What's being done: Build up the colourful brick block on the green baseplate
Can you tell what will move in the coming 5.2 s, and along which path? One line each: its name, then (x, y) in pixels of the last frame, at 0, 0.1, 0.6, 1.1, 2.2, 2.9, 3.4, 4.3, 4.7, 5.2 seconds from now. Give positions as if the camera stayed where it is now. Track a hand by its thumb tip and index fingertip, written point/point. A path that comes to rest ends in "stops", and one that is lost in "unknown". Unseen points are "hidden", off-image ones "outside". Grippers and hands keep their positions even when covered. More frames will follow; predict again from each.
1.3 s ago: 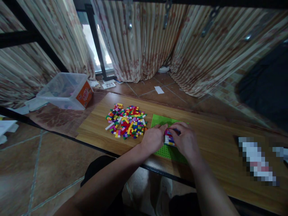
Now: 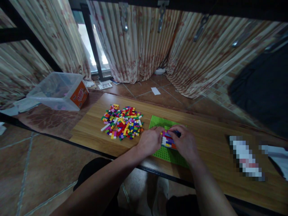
left hand: (161, 135)/(165, 131) (161, 135)/(165, 132) (159, 131)/(164, 130) (163, 130)/(167, 130) (165, 131)/(166, 130) (163, 124)/(166, 127) (165, 125)/(168, 128) (162, 124)/(163, 129) (164, 125)/(165, 131) (145, 122)/(146, 126)
right hand: (170, 131)/(169, 133) (171, 131)/(169, 133) (171, 131)/(169, 133) (175, 128)/(172, 129) (168, 127)/(168, 127) (178, 123)/(173, 127) (170, 126)/(167, 128) (187, 123)/(178, 124) (182, 119)/(173, 121) (181, 119)/(174, 121)

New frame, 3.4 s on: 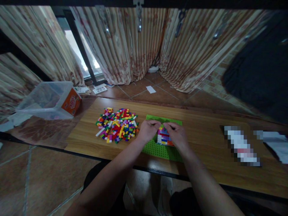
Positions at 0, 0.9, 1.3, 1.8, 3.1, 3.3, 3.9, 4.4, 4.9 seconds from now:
left hand: (160, 123)/(163, 126) (156, 122)/(158, 128) (158, 124)/(160, 129) (138, 123)/(140, 126) (161, 125)/(159, 124) (160, 125)/(160, 124) (156, 126)/(157, 125) (156, 127)/(157, 126) (156, 129)/(157, 127)
right hand: (164, 123)/(162, 125) (181, 118)/(173, 120) (175, 115)/(167, 119) (174, 116)/(168, 118) (157, 130)/(157, 123) (163, 127)/(162, 121) (162, 128)/(162, 123) (162, 129)/(162, 123) (164, 130)/(164, 122)

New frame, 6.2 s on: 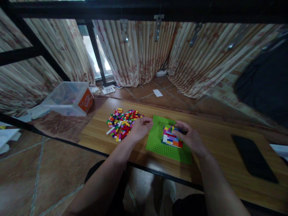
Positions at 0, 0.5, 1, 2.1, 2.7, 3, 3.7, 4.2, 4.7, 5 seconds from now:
left hand: (153, 124)/(154, 124) (125, 121)/(126, 121) (124, 125)/(128, 124) (165, 130)/(167, 130) (164, 130)/(168, 124) (165, 129)/(167, 123) (165, 127)/(166, 126) (164, 129)/(167, 127) (156, 127)/(161, 127) (132, 123)/(137, 122)
right hand: (172, 130)/(174, 122) (179, 125)/(178, 123) (178, 126)/(177, 125) (177, 128)/(174, 128) (172, 128)/(175, 128) (171, 127)/(174, 128) (175, 126)/(174, 127) (174, 126)/(172, 127) (168, 130)/(169, 127) (168, 130)/(169, 127)

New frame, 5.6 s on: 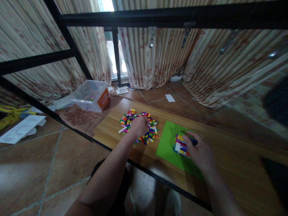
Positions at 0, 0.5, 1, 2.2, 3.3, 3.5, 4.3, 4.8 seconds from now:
white brick: hidden hidden hidden hidden hidden hidden (175, 124) (181, 130)
left hand: (146, 124)/(149, 126) (181, 139)/(180, 137) (178, 136)/(178, 135) (176, 140)/(179, 140) (152, 129)/(156, 128) (151, 129)/(155, 128) (177, 130)/(174, 128) (187, 137)/(182, 136)
right hand: (184, 136)/(184, 134) (180, 140)/(176, 135) (200, 137)/(196, 136) (190, 136)/(187, 135) (190, 136)/(187, 136) (190, 136)/(186, 135) (186, 134)/(183, 132) (184, 135)/(180, 134)

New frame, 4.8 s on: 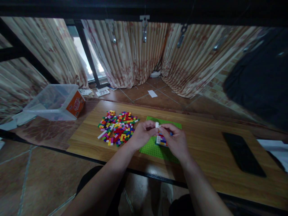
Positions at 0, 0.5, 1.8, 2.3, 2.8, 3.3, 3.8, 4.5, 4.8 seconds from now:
left hand: (162, 130)/(159, 130) (160, 130)/(158, 132) (157, 131)/(155, 132) (156, 132)/(156, 132) (158, 133)/(157, 134) (160, 130)/(158, 132) stops
right hand: (160, 128)/(158, 129) (166, 127)/(164, 128) (170, 129)/(168, 128) (168, 129)/(169, 127) (168, 129)/(168, 128) (162, 131)/(160, 129) (163, 129)/(161, 129) (172, 130)/(170, 132) (171, 129)/(169, 131)

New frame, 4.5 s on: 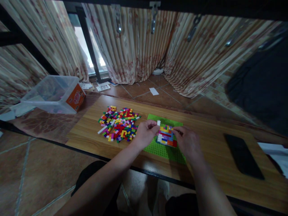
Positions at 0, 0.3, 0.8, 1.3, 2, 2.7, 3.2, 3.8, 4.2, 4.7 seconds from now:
white brick: (158, 123) (158, 123) (158, 123) (158, 123) (161, 125) (164, 130) (159, 129) (139, 137) (139, 138) hidden
left hand: (161, 127)/(159, 128) (161, 127)/(159, 128) (160, 127)/(159, 128) (161, 127)/(159, 128) (162, 130)/(162, 132) (164, 129)/(163, 136) (153, 123)/(152, 130) (131, 133)/(135, 132) (138, 127)/(139, 127) (156, 132)/(158, 130)
right hand: (174, 129)/(171, 131) (173, 128)/(170, 129) (175, 126)/(173, 126) (171, 126)/(170, 128) (184, 122)/(177, 123) (166, 131)/(161, 128) (161, 131)/(158, 129) (141, 138)/(139, 138) (144, 132)/(141, 130) (164, 129)/(162, 128)

